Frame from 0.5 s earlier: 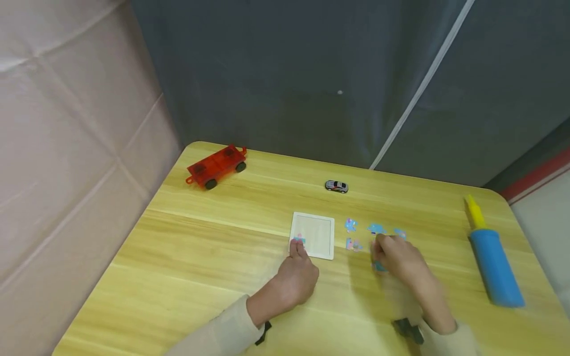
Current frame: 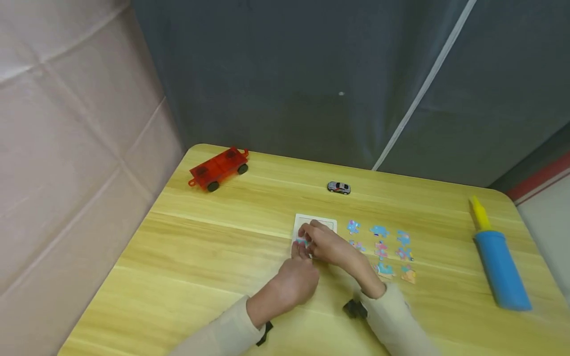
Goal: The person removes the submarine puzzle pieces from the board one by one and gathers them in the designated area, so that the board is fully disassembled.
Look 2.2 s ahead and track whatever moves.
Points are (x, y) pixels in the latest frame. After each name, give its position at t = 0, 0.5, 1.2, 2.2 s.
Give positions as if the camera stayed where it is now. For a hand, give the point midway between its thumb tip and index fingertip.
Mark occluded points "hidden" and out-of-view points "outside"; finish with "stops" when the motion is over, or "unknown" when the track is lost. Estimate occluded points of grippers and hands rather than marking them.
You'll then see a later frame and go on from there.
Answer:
blue, pink and orange corner puzzle piece: (302, 242) (305, 241) (302, 242) (354, 264)
right hand: (306, 243) (303, 244) (303, 246) (357, 263)

